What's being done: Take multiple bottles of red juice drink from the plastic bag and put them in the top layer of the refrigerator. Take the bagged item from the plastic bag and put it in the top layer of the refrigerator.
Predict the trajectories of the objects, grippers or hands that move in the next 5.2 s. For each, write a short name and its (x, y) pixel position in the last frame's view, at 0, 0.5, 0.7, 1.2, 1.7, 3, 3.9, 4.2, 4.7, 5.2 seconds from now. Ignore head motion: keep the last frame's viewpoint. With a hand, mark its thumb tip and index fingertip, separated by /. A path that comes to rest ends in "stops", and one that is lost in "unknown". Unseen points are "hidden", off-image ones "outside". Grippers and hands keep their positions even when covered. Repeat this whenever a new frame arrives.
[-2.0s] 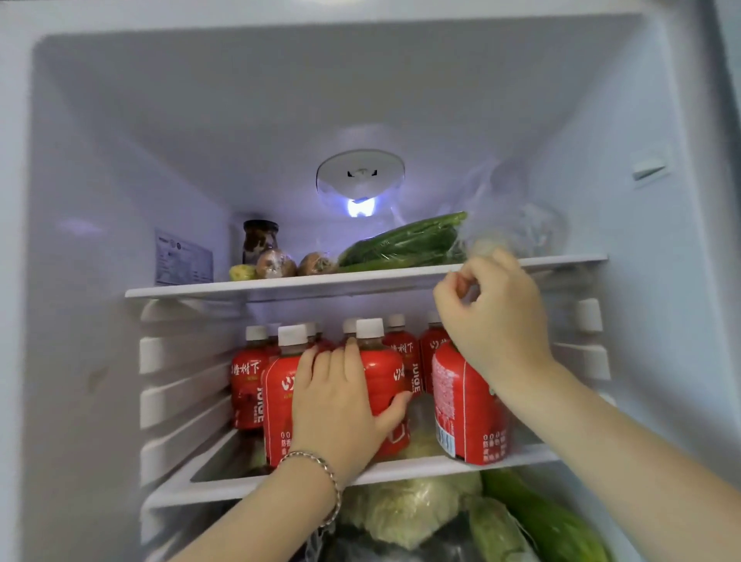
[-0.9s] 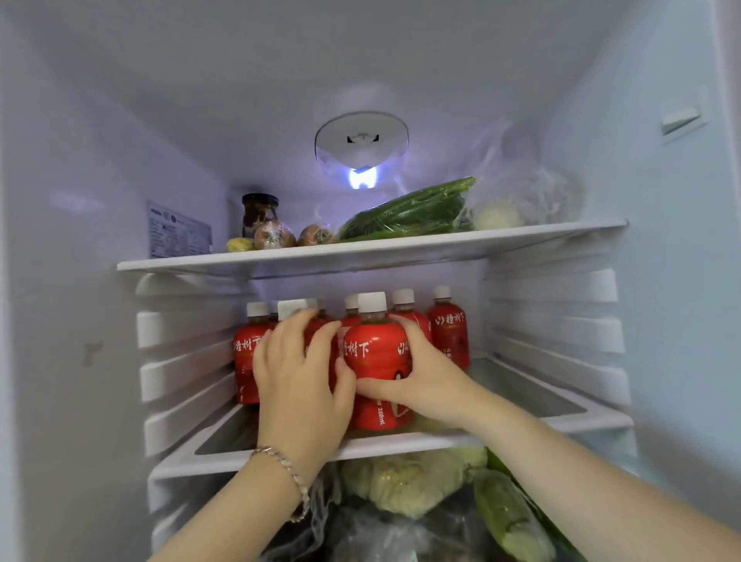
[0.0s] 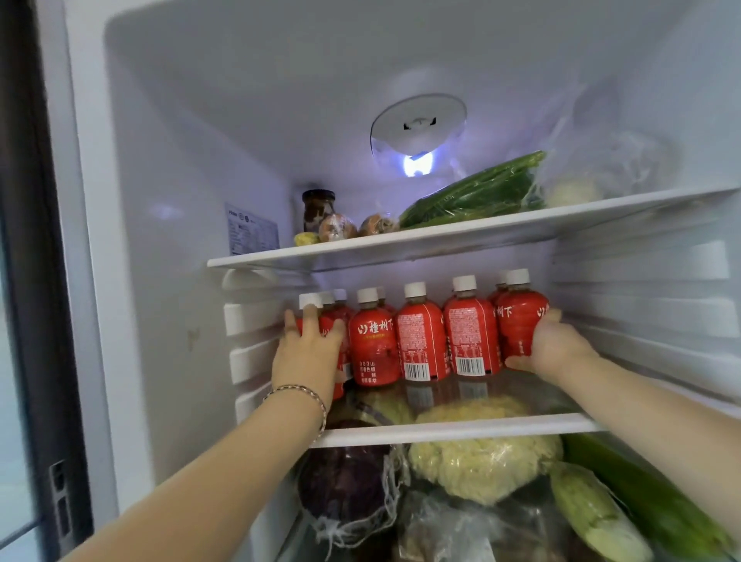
left hand: (337, 368)/(335, 315) (338, 379)/(336, 314) (323, 400)/(325, 362) unknown
right hand: (503, 366)/(550, 320) (516, 362)/(524, 365) (474, 369)/(483, 380) unknown

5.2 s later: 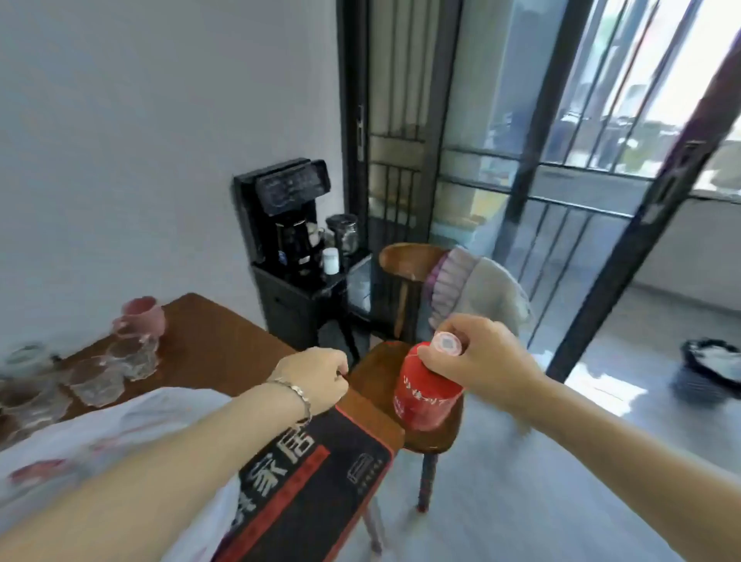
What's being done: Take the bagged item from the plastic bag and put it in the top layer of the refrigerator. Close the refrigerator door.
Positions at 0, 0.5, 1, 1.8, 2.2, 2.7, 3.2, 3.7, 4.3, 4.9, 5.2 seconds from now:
red juice bottle: (427, 385) outside hidden hidden hidden hidden hidden hidden hidden hidden hidden
left hand: (351, 371)/(357, 367) outside unknown
right hand: (419, 347)/(436, 348) outside unknown

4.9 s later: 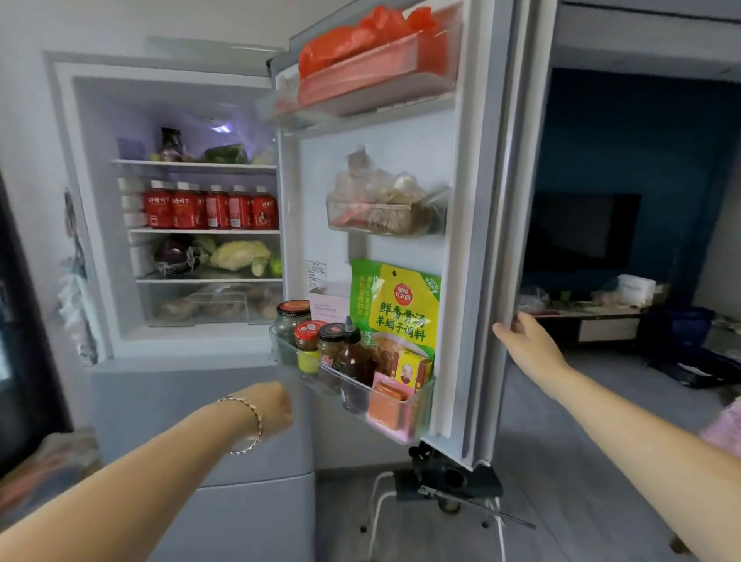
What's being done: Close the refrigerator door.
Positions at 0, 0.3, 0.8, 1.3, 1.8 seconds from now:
gray refrigerator door: (399, 226) (386, 253) (180, 275) (117, 229) (147, 224)
left hand: (284, 408)/(281, 417) (242, 452)/(243, 455) outside outside outside
right hand: (490, 321)/(506, 309) (446, 372)/(455, 325) (141, 443)/(140, 392) outside (56, 317)/(60, 294)

